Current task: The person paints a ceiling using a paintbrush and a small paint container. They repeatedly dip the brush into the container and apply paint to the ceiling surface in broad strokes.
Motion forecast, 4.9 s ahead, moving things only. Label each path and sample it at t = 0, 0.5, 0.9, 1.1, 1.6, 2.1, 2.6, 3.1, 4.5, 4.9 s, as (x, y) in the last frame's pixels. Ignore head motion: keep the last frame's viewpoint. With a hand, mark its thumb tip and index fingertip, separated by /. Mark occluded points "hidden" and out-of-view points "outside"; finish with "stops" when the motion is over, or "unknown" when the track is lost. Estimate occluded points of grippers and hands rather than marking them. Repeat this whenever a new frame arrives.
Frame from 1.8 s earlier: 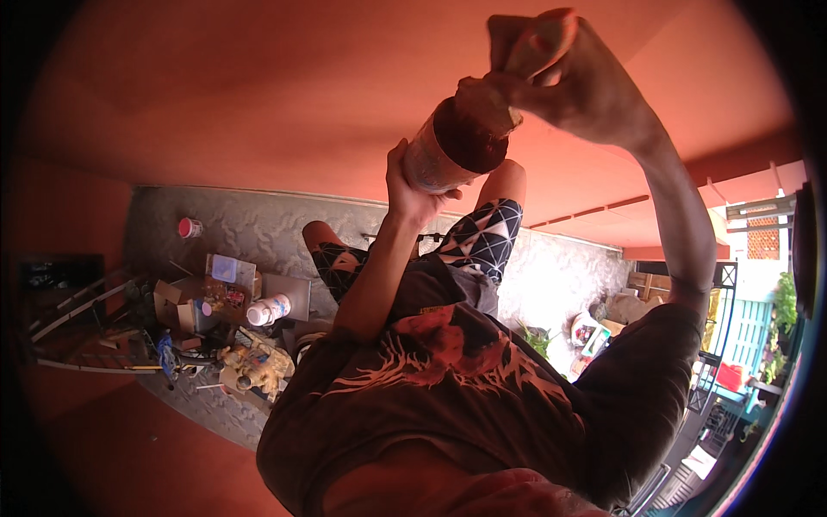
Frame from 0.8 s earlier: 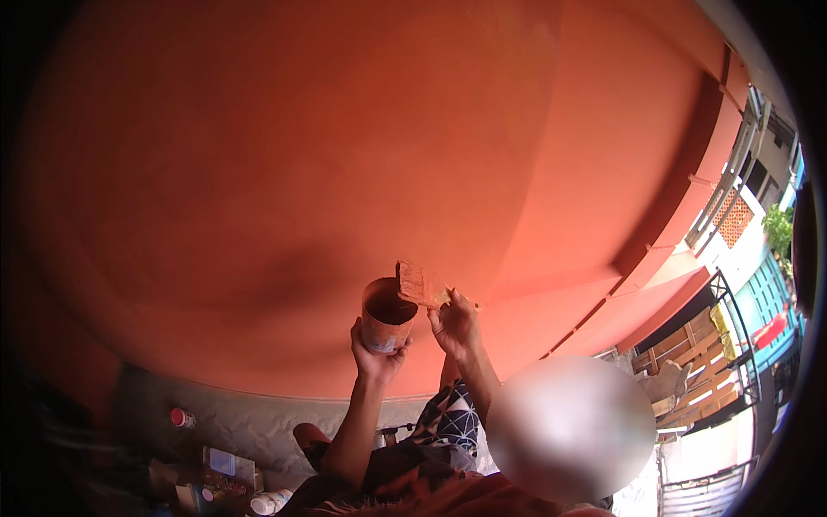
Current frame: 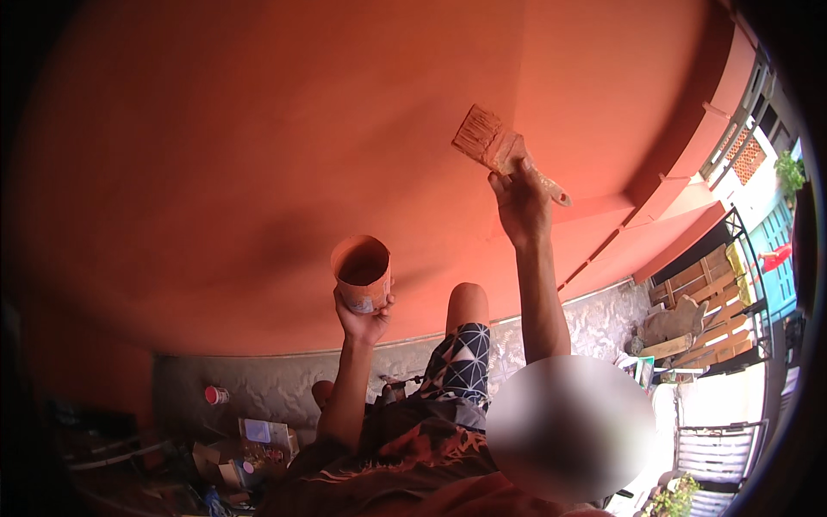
wooden-handled paintbrush: (507, 154) (548, 57) (487, 215) (495, 161) (516, 158) (620, 33) (529, 125) (518, 98) (514, 168) (493, 221)
small cylindrical paint container: (362, 274) (352, 290) (351, 290) (349, 294) (354, 294) (352, 292) (346, 297) (348, 298) (340, 308) (336, 311)
left hand: (337, 282)/(377, 267) (332, 299)/(368, 284) (331, 302)/(366, 286) (325, 304)/(362, 290) (335, 306)/(370, 291) (333, 306)/(366, 293) (326, 307)/(363, 296) (329, 308)/(366, 296) (324, 320)/(361, 306) (321, 323)/(358, 312)
right hand: (528, 163)/(516, 150) (543, 69)/(537, 40) (496, 217)/(476, 203) (496, 167)/(478, 158) (528, 171)/(505, 152) (552, 4)/outside (532, 127)/(511, 119) (528, 110)/(507, 91) (520, 180)/(505, 163) (496, 228)/(480, 221)

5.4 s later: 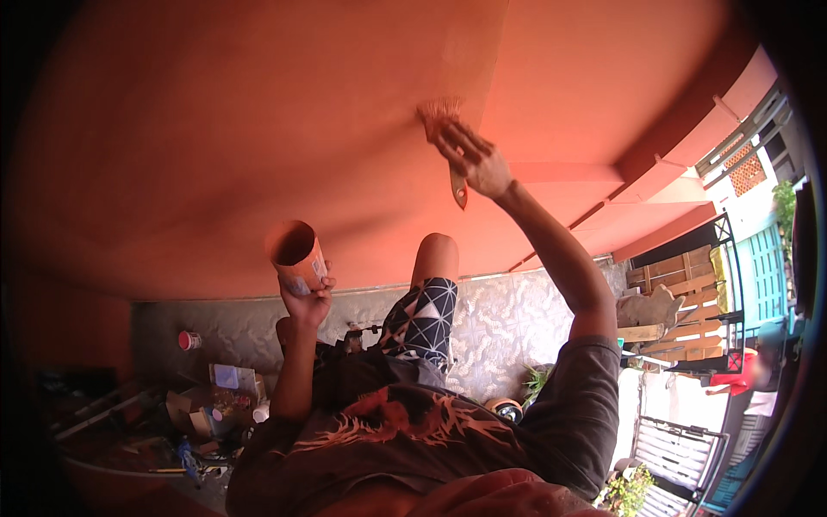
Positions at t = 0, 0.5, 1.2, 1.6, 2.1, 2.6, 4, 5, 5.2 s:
wooden-handled paintbrush: (448, 145) outside outside (409, 99) (392, 136) (429, 7) (411, 105) (414, 158) (468, 118)
small cylindrical paint container: (296, 256) (285, 268) (283, 269) (281, 272) (278, 279) (271, 288) (269, 283) (272, 273) (273, 274)
left hand: (280, 271)/(317, 257) (273, 281)/(307, 266) (268, 284)/(303, 267) (264, 285)/(300, 268) (263, 292)/(297, 273) (261, 302)/(285, 281) (258, 296)/(287, 277) (262, 285)/(292, 268) (265, 287)/(295, 270)
right hand: (454, 151)/(437, 135) outside outside (414, 97)/(397, 93) (401, 136)/(380, 128) (427, 21)/outside (413, 118)/(395, 96) (415, 161)/(402, 149) (463, 126)/(459, 103)

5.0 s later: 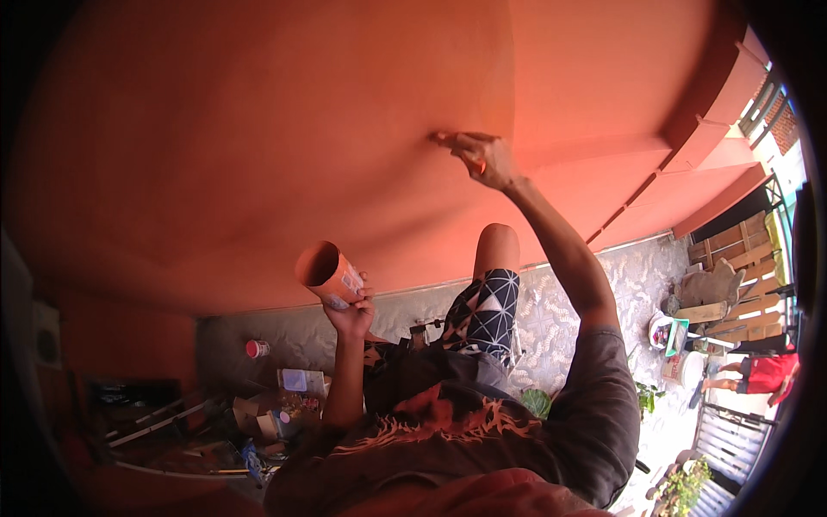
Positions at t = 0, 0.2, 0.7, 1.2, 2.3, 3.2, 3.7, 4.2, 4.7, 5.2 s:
wooden-handled paintbrush: (460, 147) (504, 100) (486, 127) (476, 191) outside (349, 103) outside (329, 171) (363, 240) (378, 270)
small cylindrical paint container: (331, 274) (332, 276) (335, 272) (337, 268) (335, 293) (332, 291) (327, 295) (337, 286) (376, 272) (395, 278)
left hand: (322, 287)/(350, 268) (325, 288)/(354, 270) (327, 286)/(358, 265) (327, 279)/(359, 262) (327, 309)/(354, 287) (321, 308)/(349, 283) (317, 310)/(343, 287) (323, 301)/(354, 279) (352, 278)/(389, 260) (361, 283)/(396, 269)
right hand: (461, 151)/(446, 140) (501, 109)/(491, 85) (486, 130)/(472, 121) (480, 194)/(467, 186) outside (355, 102)/(332, 91) outside (314, 176)/(315, 165) (355, 241)/(363, 226) (377, 267)/(378, 265)

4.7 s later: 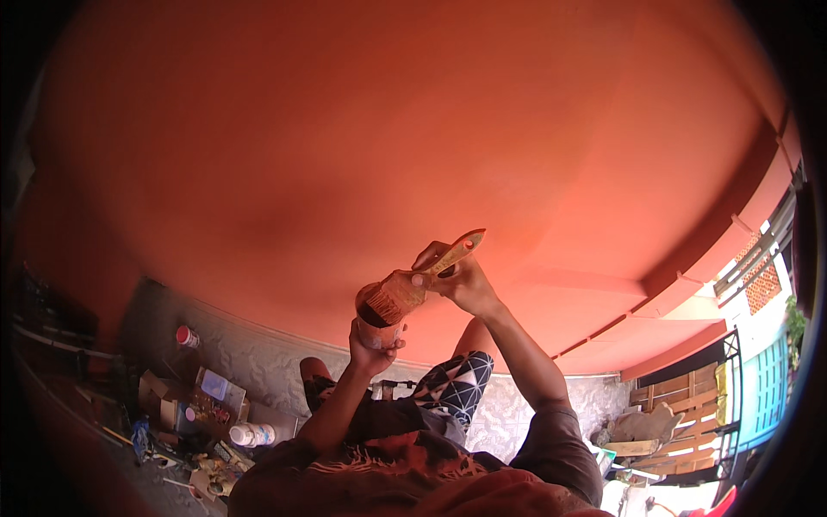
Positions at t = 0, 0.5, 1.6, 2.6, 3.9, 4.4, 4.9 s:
wooden-handled paintbrush: (416, 280) (415, 309) (383, 306) (377, 295) (380, 293) (384, 298) (392, 291)
small cylindrical paint container: (380, 317) (397, 328) (375, 329) (387, 328) (383, 328) (380, 317) (381, 302)
left hand: (355, 313)/(395, 310) (364, 320)/(401, 320) (341, 319)/(371, 301) (346, 324)/(375, 311) (345, 322)/(376, 312) (350, 313)/(375, 307) (347, 302)/(377, 294)
right hand: (412, 278)/(418, 270) (416, 307)/(417, 306) (368, 312)/(384, 303) (374, 298)/(374, 286) (374, 305)/(379, 301) (383, 321)/(366, 305) (392, 302)/(379, 290)

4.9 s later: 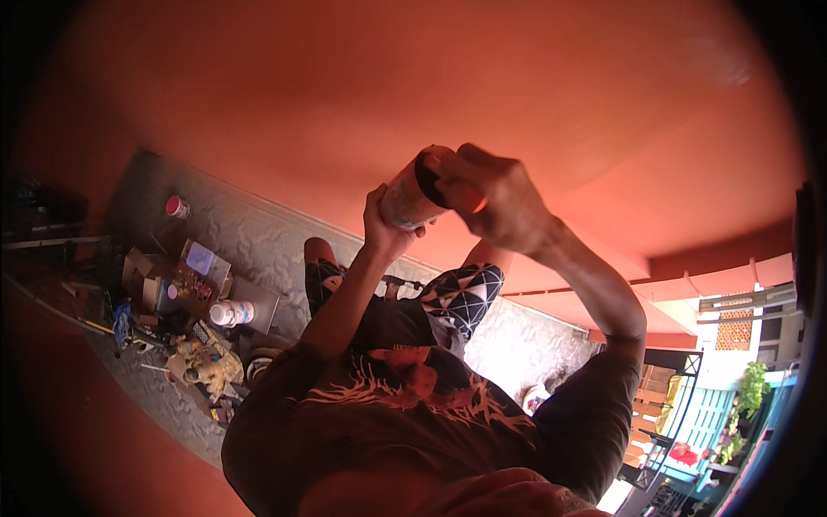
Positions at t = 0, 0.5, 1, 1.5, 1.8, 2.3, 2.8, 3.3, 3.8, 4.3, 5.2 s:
wooden-handled paintbrush: (455, 185) (481, 194) (480, 162) (455, 169) (462, 161) (555, 98) (604, 51) (425, 40) (392, 59) outside (399, 40)
small cylindrical paint container: (416, 191) (431, 204) (409, 204) (398, 183) (394, 180) (359, 179) (309, 170) (301, 168) stops
left hand: (378, 184)/(414, 181) (386, 188)/(421, 191) (369, 188)/(408, 184) (358, 173)/(396, 172) (358, 173)/(394, 170) (328, 177)/(360, 171) (282, 174)/(314, 164) (277, 172)/(311, 162) (276, 175)/(308, 165) (275, 180)/(305, 167) (278, 173)/(313, 163)
right hand: (449, 197)/(442, 180) (486, 213)/(483, 205) (496, 149)/(504, 152) (486, 169)/(480, 169) (492, 167)/(483, 163) (569, 109)/(570, 99) (588, 44)/(601, 33) (430, 46)/(422, 30) (404, 64)/(393, 51) outside (409, 46)/(396, 37)

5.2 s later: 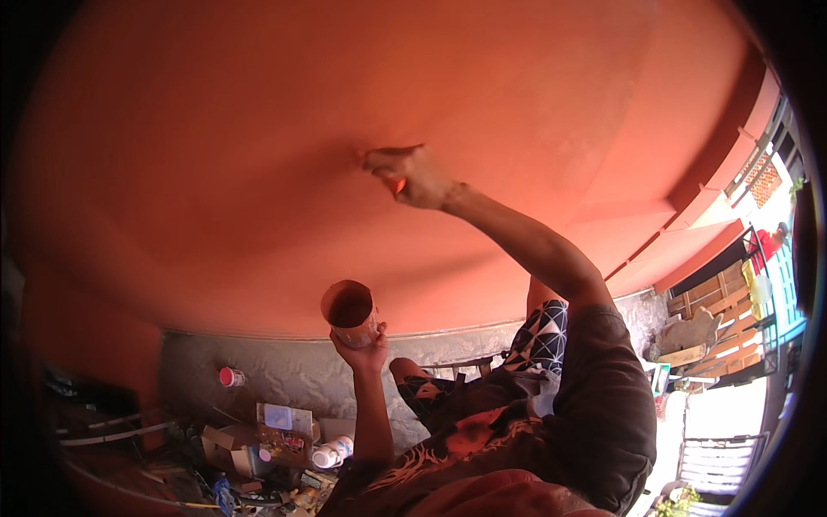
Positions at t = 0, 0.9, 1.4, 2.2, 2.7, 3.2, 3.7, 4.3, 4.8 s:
wooden-handled paintbrush: (379, 168) (595, 37) (516, 51) (581, 78) (487, 142) (418, 199) (453, 139) (446, 148) (474, 132)
small cylindrical paint container: (351, 314) (353, 316) (354, 317) (354, 316) (359, 310) (354, 313) (345, 338) (339, 351) (337, 352)
left hand: (331, 325)/(356, 302) (334, 327)/(362, 302) (335, 328)/(364, 306) (338, 327)/(370, 305) (344, 322)/(377, 301) (339, 328)/(370, 305) (332, 352)/(358, 325) (328, 365)/(349, 338) (324, 368)/(345, 340)
right hand: (389, 169)/(375, 168) (578, 12)/outside (517, 59)/(503, 49) (559, 86)/(563, 60) (486, 150)/(480, 142) (422, 204)/(413, 198) (451, 151)/(448, 143) (442, 160)/(441, 147) (471, 133)/(460, 126)

